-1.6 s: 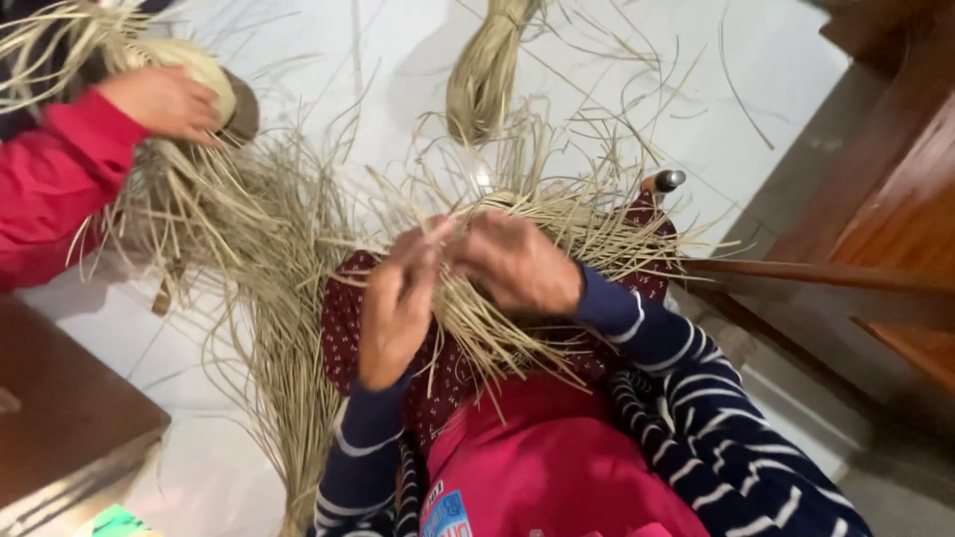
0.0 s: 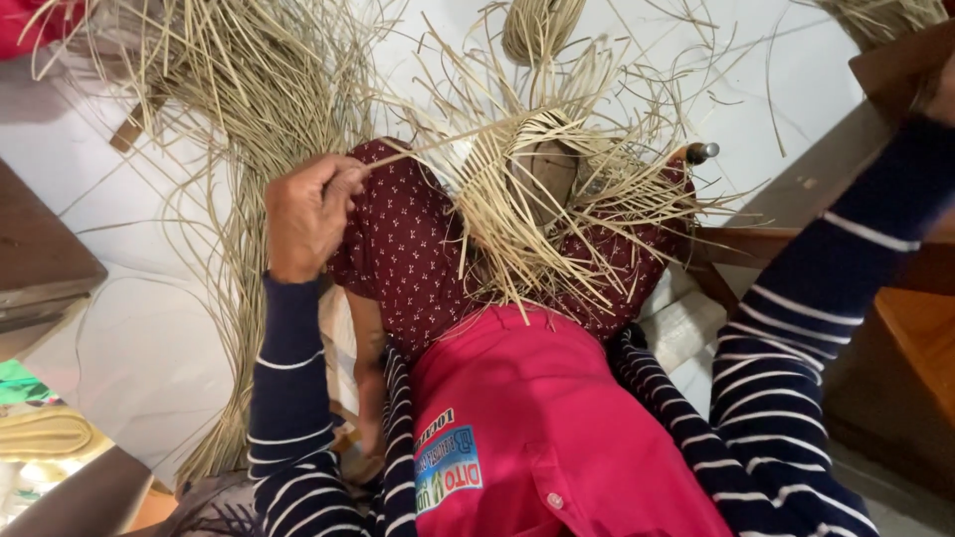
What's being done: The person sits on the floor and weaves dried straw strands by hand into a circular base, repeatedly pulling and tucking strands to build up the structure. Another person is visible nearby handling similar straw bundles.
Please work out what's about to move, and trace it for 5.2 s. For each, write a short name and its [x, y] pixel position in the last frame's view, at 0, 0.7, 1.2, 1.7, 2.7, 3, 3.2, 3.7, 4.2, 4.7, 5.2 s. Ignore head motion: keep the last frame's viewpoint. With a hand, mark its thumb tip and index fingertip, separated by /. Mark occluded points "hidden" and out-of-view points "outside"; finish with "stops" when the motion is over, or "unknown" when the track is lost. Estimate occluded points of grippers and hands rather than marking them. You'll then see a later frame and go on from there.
single straw strand: [425, 149] [442, 198] hidden hidden hidden hidden hidden hidden hidden hidden hidden
left hand: [354, 169]/[365, 178] [414, 208]/[415, 208] [438, 219]/[437, 200] [478, 183]/[480, 189] [474, 187]/[471, 179] [473, 183]/[471, 179] [475, 183]/[477, 181] [477, 188]/[477, 192] [477, 185]/[474, 192] [481, 176]/[481, 186] [476, 183]/[474, 182]

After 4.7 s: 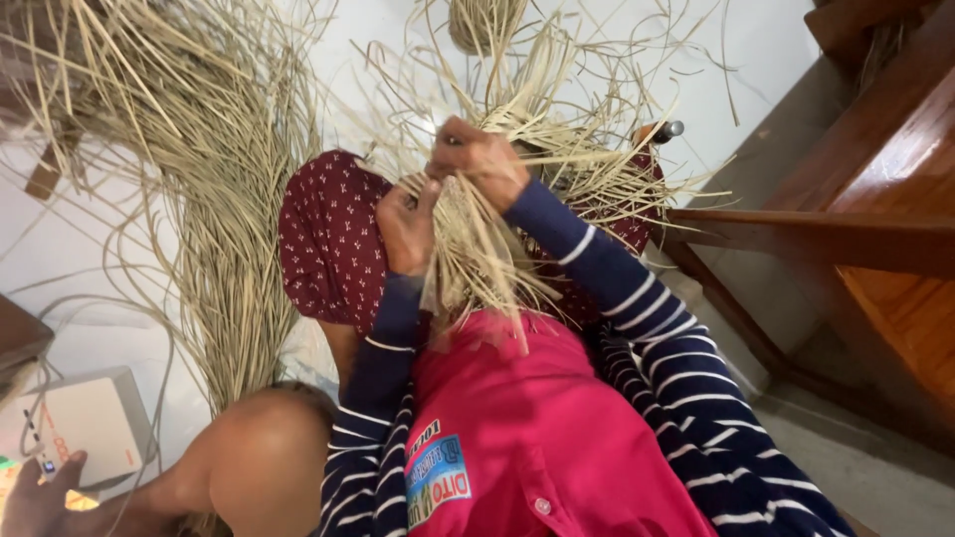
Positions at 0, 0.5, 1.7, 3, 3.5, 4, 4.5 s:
left hand: [437, 180]/[439, 189] [434, 184]/[432, 182] [440, 175]/[425, 209] [438, 175]/[433, 176] [452, 171]/[427, 184] [456, 171]/[418, 169] [447, 180]/[430, 192]
right hand: [432, 176]/[437, 171] [443, 176]/[449, 171] [433, 148]/[435, 147] [454, 160]/[457, 162] [476, 153]/[469, 140] [459, 195]/[474, 180] [510, 265]/[511, 258]

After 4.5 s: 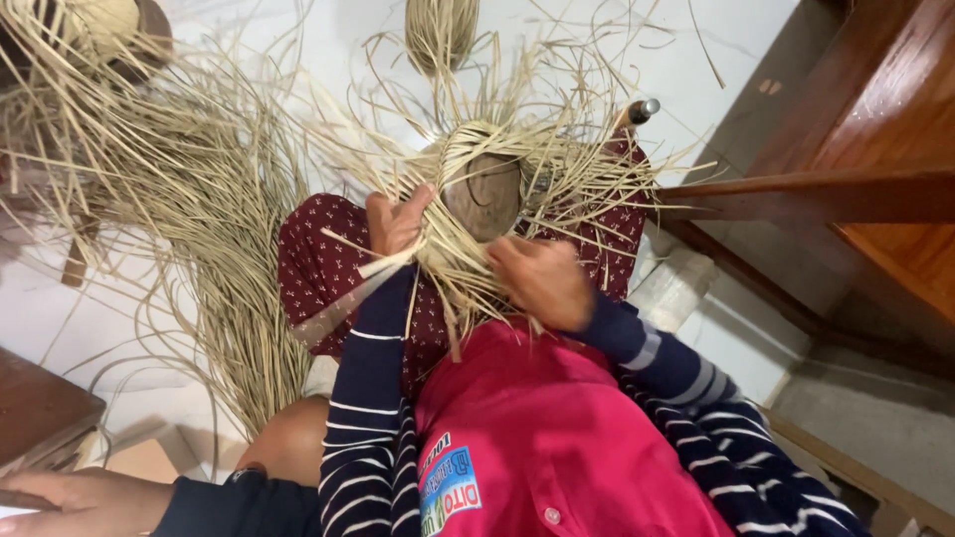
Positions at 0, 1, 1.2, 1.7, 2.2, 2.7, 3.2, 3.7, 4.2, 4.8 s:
partly woven straw basket on a round mold: [475, 194] [466, 182] [466, 180] [453, 187] [441, 187] [443, 188] [445, 186] [442, 189] [450, 187] [451, 186]
left hand: [429, 194]/[417, 208] [304, 189]/[312, 187] [414, 231]/[408, 224] [490, 249]/[495, 238] [452, 230]/[458, 215] [340, 257]/[344, 259] [336, 260]/[337, 256] [391, 226]/[390, 224] stops
right hand: [494, 267]/[494, 260] [445, 271]/[451, 269] [449, 247]/[447, 243] [491, 236]/[503, 245] [463, 192]/[461, 194] [413, 214]/[421, 210] [398, 227]/[407, 225] [440, 152]/[428, 152] [447, 221]/[442, 224] [422, 209]/[407, 198]

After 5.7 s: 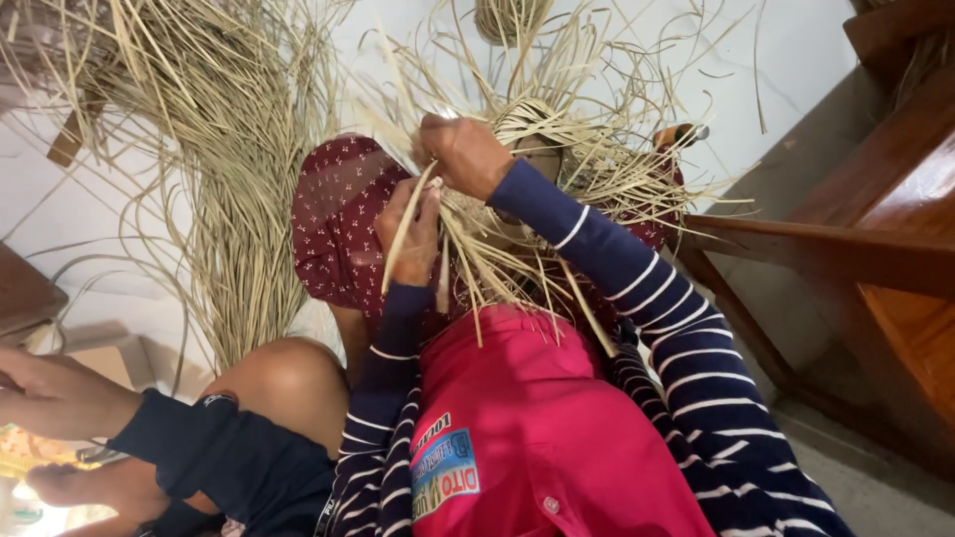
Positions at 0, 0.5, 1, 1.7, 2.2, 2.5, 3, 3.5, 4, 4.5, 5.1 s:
partly woven straw basket on a round mold: [510, 167] [511, 170] [511, 170] [511, 171] [509, 174] [509, 172] [505, 172] [507, 177] [510, 188] [523, 187] [527, 191]
left hand: [439, 191]/[437, 185] [441, 188]/[436, 183] [448, 187]/[445, 190] [451, 175]/[448, 172] [451, 175]/[451, 172] [451, 182]/[451, 183] [460, 173]/[454, 176] [469, 191]/[456, 190] [449, 202]/[444, 203] [533, 251]/[487, 222] [573, 266]/[585, 254]
right hand: [426, 172]/[432, 153] [436, 164]/[437, 154] [435, 164]/[443, 157] [459, 172]/[452, 158] [445, 163]/[450, 150] [484, 206]/[467, 197] [482, 172]/[473, 156] [476, 214]/[486, 213] [602, 319]/[595, 321] [590, 251]/[590, 252] [612, 255]/[616, 265]

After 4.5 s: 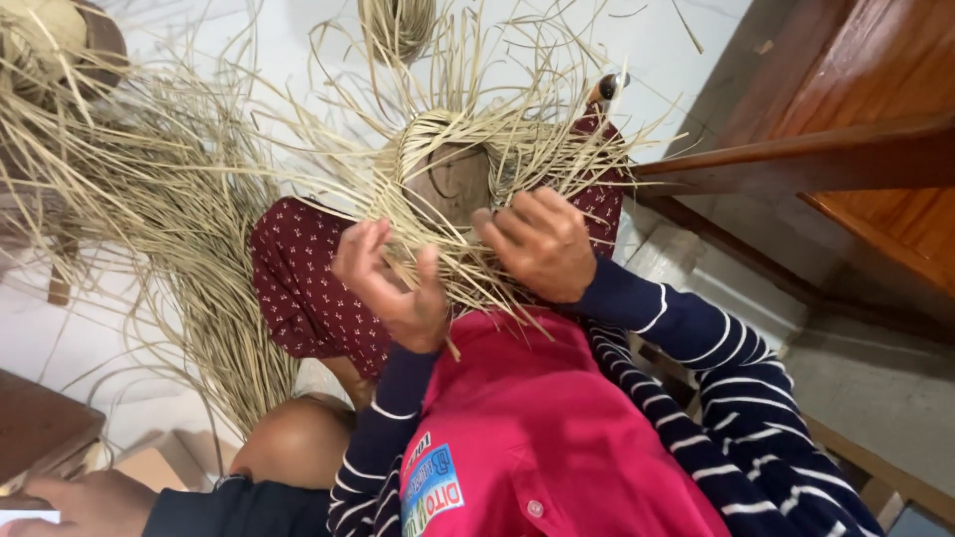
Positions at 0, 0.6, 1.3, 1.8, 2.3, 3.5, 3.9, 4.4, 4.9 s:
partly woven straw basket on a round mold: [439, 182] [444, 184] [438, 178] [438, 163] [438, 163] [438, 163] [430, 162] [441, 162] [445, 159]
single straw strand: hidden hidden hidden [512, 15] hidden [465, 160] [355, 228] hidden hidden
left hand: [423, 244]/[369, 231] [480, 245]/[487, 229] [487, 237]/[494, 218] [445, 232]/[452, 216] [446, 173]/[464, 147] [309, 197]/[326, 191] [331, 240]/[340, 237] [279, 258]/[273, 244] [382, 241]/[394, 238]
right hand: [482, 226]/[485, 227] [489, 225]/[505, 232] outside [515, 55]/[512, 53] unknown

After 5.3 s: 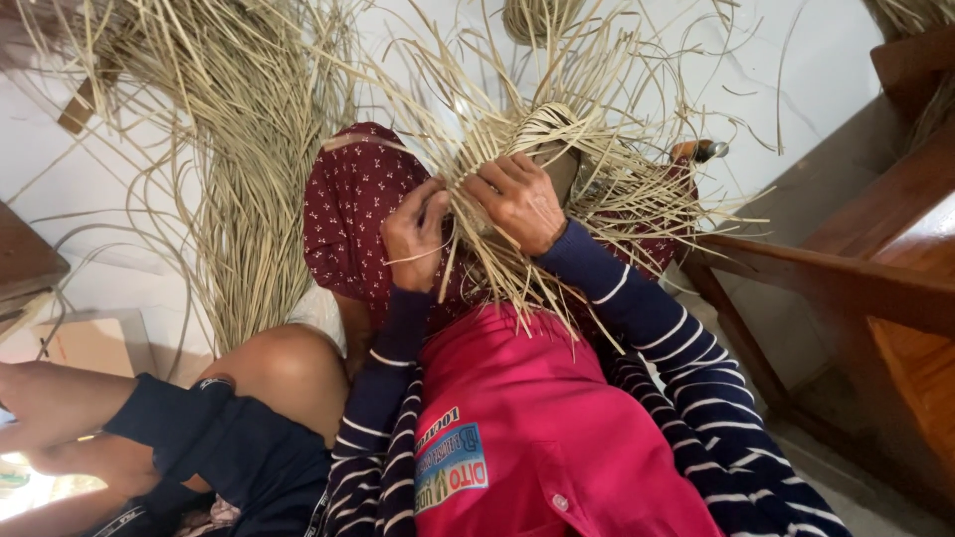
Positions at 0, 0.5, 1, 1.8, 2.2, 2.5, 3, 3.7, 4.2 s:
left hand: [445, 194]/[442, 183] [457, 184]/[451, 180] [450, 187]/[448, 177] [453, 179]/[449, 170] [456, 175]/[454, 170] [456, 173]/[456, 169] [457, 173]/[456, 183] [454, 175]/[452, 193] [470, 173]/[463, 186]
right hand: [462, 188]/[472, 186] [486, 189]/[498, 194] [449, 182]/[450, 171] [458, 172]/[466, 176] [457, 184]/[468, 181] [469, 193]/[467, 185] [517, 251]/[509, 242] [476, 230]/[477, 233] [490, 234]/[519, 179]

